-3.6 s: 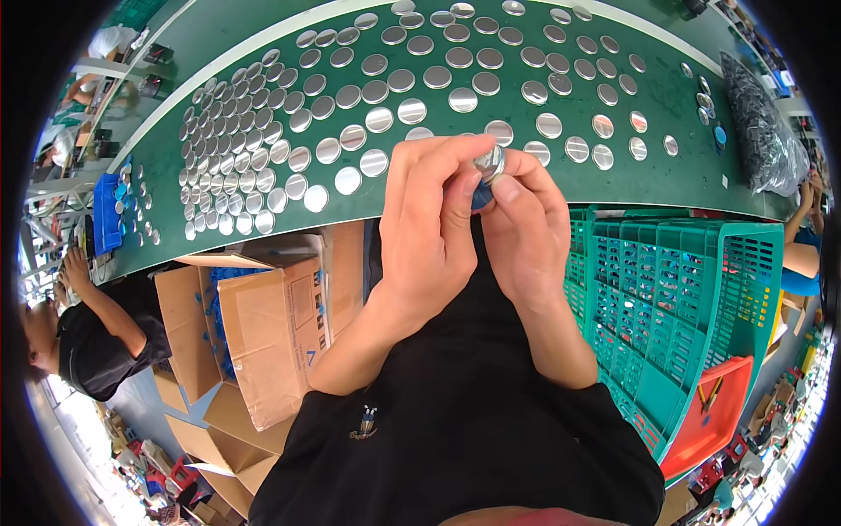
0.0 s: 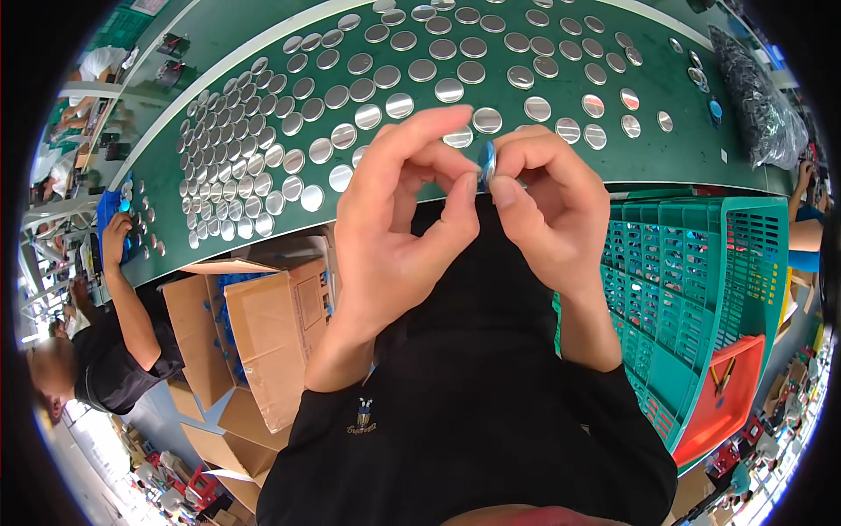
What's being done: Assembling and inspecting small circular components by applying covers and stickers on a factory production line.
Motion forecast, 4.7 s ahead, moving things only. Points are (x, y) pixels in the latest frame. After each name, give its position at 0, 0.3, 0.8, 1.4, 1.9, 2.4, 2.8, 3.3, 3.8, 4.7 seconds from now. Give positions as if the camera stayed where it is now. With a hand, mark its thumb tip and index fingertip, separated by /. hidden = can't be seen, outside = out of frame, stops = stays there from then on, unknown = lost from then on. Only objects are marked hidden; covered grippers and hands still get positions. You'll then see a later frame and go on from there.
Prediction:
silver metal disc: (488, 164) (487, 156) (571, 134) hidden hidden hidden hidden hidden hidden hidden
blue protective film: (484, 166) (483, 158) (234, 202) hidden hidden hidden hidden hidden hidden hidden
silver metal disc: hidden hidden hidden hidden hidden hidden (517, 157) (498, 159) (492, 158) (620, 67)
blue protective film: hidden hidden hidden hidden hidden hidden (516, 155) (495, 159) (489, 158) (222, 239)
left hand: (472, 192)/(465, 126) (466, 183)/(458, 126) (209, 213)/(189, 190) (225, 329)/(226, 335) (220, 303)/(219, 307) (215, 264)/(204, 253) (507, 191)/(501, 159) (468, 187)/(469, 143) (470, 182)/(473, 152) (212, 252)/(206, 240)
right hand: (482, 193)/(501, 173) (479, 186)/(493, 174) (593, 136)/(576, 135) (664, 78)/(672, 77) (659, 64)/(677, 61) (679, 69)/(684, 70) (545, 159)/(520, 150) (503, 189)/(499, 167) (487, 191)/(497, 174) (625, 72)/(622, 71)

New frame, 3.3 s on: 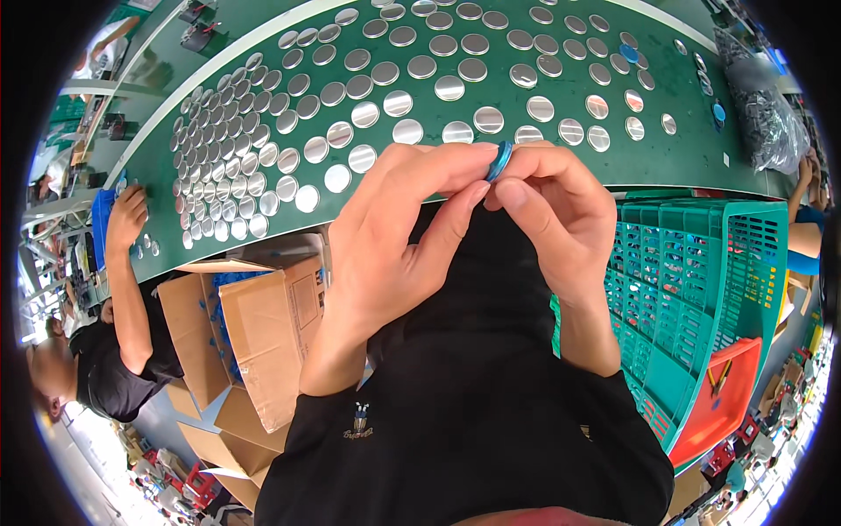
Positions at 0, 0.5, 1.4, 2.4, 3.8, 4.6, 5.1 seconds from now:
silver metal disc: (501, 160) (494, 159) (623, 68) hidden hidden hidden hidden
blue protective film: (498, 160) (491, 159) (215, 238) hidden hidden hidden hidden
silver metal disc: (629, 54) (629, 54) (629, 54) (560, 146) (499, 186) (665, 81) (613, 23)
blue protective film: (629, 54) (629, 54) (629, 54) (560, 146) (497, 185) hidden hidden
left hand: (468, 188)/(472, 144) (471, 183)/(475, 153) (206, 251)/(199, 239) (357, 236)/(342, 218) (472, 217)/(485, 192) (171, 294)/(162, 278) (219, 325)/(222, 336)
right hand: (505, 192)/(502, 168) (488, 193)/(498, 175) (629, 73)/(625, 72) (565, 159)/(571, 151) (490, 216)/(501, 203) (677, 84)/(667, 90) (626, 20)/(620, 29)

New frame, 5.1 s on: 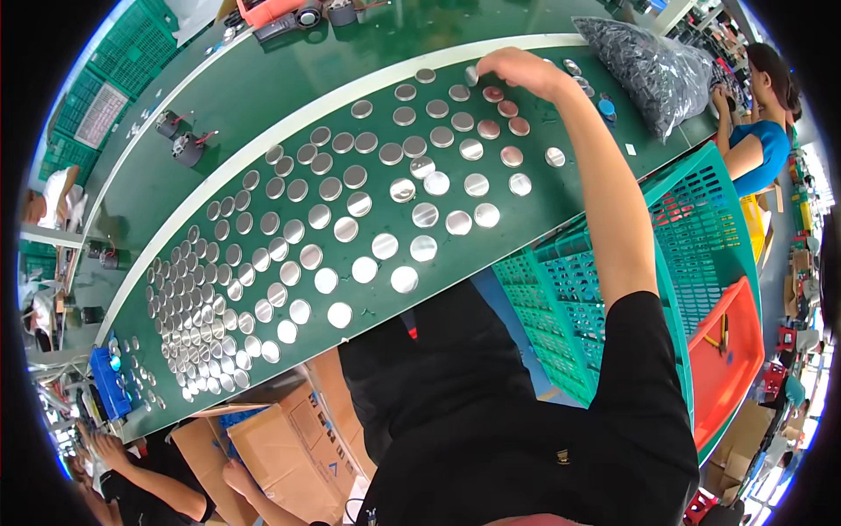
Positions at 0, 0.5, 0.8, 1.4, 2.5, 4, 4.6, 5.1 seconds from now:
black motor with wires: hidden outside outside (310, 249) (253, 300) (165, 153) (183, 183) (183, 183)
black motor with wires: hidden hidden hidden hidden hidden outside outside (184, 424)
silver metal disc: hidden hidden hidden hidden (182, 338) (163, 154) (177, 179) (177, 179)
left hand: (231, 458)/(237, 467) (221, 438)/(225, 446) (149, 413)/(152, 415) (242, 322)/(171, 273) (243, 339)/(175, 299) (184, 155)/(166, 146) (198, 194)/(162, 162) (205, 414)/(176, 414)
right hand: (480, 67)/(481, 78) (500, 61)/(507, 54) outside (242, 316)/(188, 264) (200, 338)/(156, 334) (401, 5)/outside outside (135, 332)/(131, 315)

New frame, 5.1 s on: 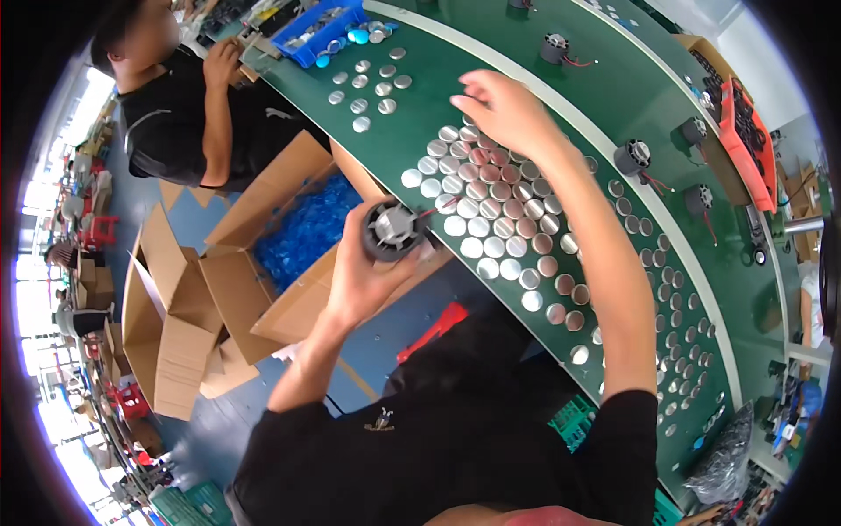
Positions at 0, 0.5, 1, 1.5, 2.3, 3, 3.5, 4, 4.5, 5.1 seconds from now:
black motor with wires: (392, 229) (394, 252) (611, 334) (624, 356) (693, 251) (690, 255) stops
black motor with wires: (699, 199) (699, 199) (699, 199) (699, 199) (699, 199) (684, 236) (377, 300) (397, 275) (578, 345) (652, 389)
silver metal disc: hidden (416, 88) (641, 358) (646, 374) (700, 251) hidden hidden (697, 256) stops
silver metal disc: hidden hidden hidden hidden hidden hidden hidden (432, 104) (646, 399) (687, 439)
left hand: (414, 250)/(388, 201) (424, 271)/(396, 224) (597, 370)/(633, 303) (606, 378)/(653, 328) (684, 271)/(697, 239) (649, 301)/(683, 209) (396, 316)/(369, 279) (412, 301)/(383, 253) (578, 380)/(596, 324) (632, 413)/(687, 377)
right hand: (458, 101)/(467, 84) (411, 92)/(423, 83) (623, 375)/(648, 339) (632, 396)/(669, 373) (719, 281)/(737, 274) (685, 265)/(726, 215) (414, 88)/(423, 67) (422, 112)/(432, 101) (624, 402)/(645, 373) (663, 435)/(699, 421)

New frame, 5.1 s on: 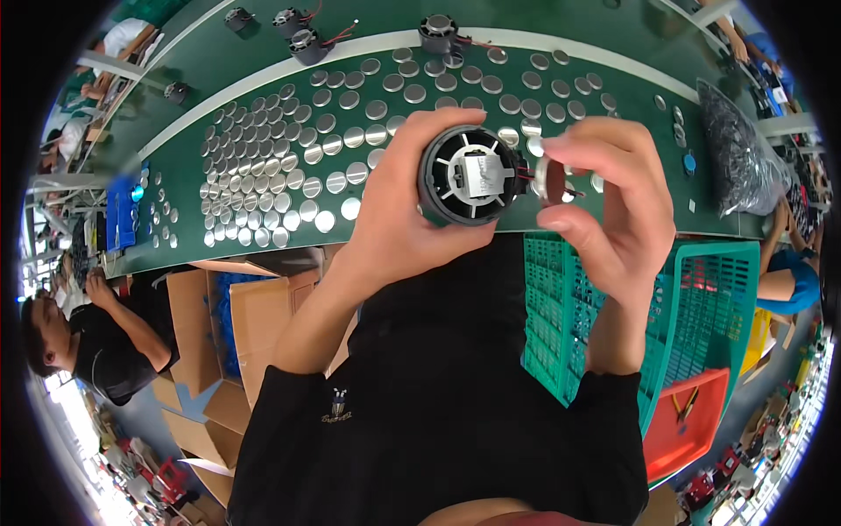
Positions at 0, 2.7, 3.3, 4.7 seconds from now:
black motor with wires: (469, 175) (454, 22) stops
black motor with wires: hidden (215, 192) (237, 287) (441, 142)
silver metal disc: (548, 180) (451, 17) stops
silver metal disc: hidden hidden (179, 184) (454, 125)
left hand: (488, 220)/(477, 116) (246, 214)/(204, 183) (259, 289)/(212, 278) (452, 176)/(436, 95)
right hand: (526, 209)/(552, 136) (201, 215)/(180, 158) (184, 187)/(187, 170) (449, 159)/(459, 109)

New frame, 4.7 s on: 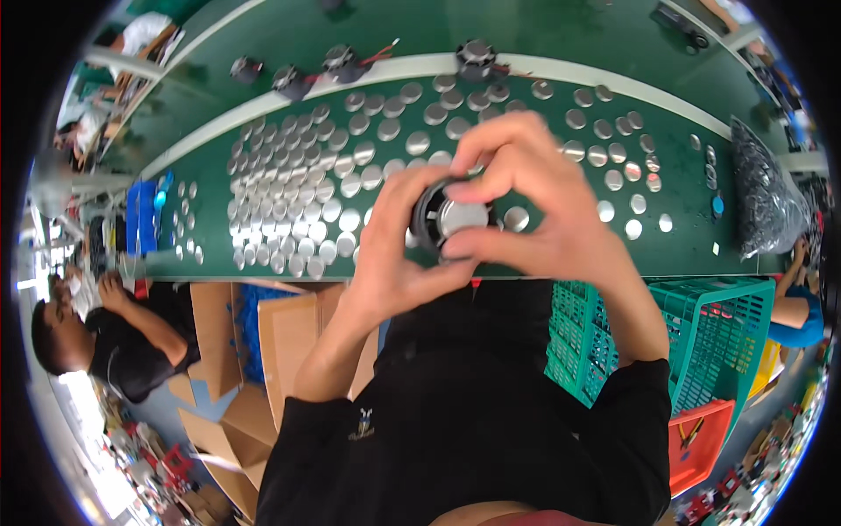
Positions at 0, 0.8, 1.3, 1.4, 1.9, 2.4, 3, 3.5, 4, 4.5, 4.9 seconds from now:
black motor with wires: (453, 218) (552, 170) (426, 88) (395, 59) (399, 82) stops
black motor with wires: hidden hidden outside outside outside (398, 63) (272, 403) (267, 349) (282, 369) (287, 320) (348, 305)
silver metal disc: (464, 217) (564, 170) (426, 84) (396, 52) (397, 72) stops
silver metal disc: hidden hidden hidden hidden hidden hidden hidden hidden (200, 229) (283, 323) (360, 290)
left hand: (465, 252)/(449, 170) (562, 215)/(569, 127) (452, 120)/(424, 59) (421, 80)/(389, 41) (405, 90)/(377, 44) (408, 168)/(340, 90) (299, 388)/(266, 381) (300, 343)/(261, 325) (325, 359)/(287, 341) (341, 322)/(271, 276) (402, 310)/(337, 253)
right hand: (458, 249)/(470, 201) (576, 200)/(595, 155) (653, 138)/(662, 114) (670, 116)/(674, 102) outside (424, 104)/(428, 32) (201, 244)/(200, 241) (213, 235)/(210, 218) (202, 226)/(201, 215) (314, 321)/(261, 316) (366, 325)/(337, 282)

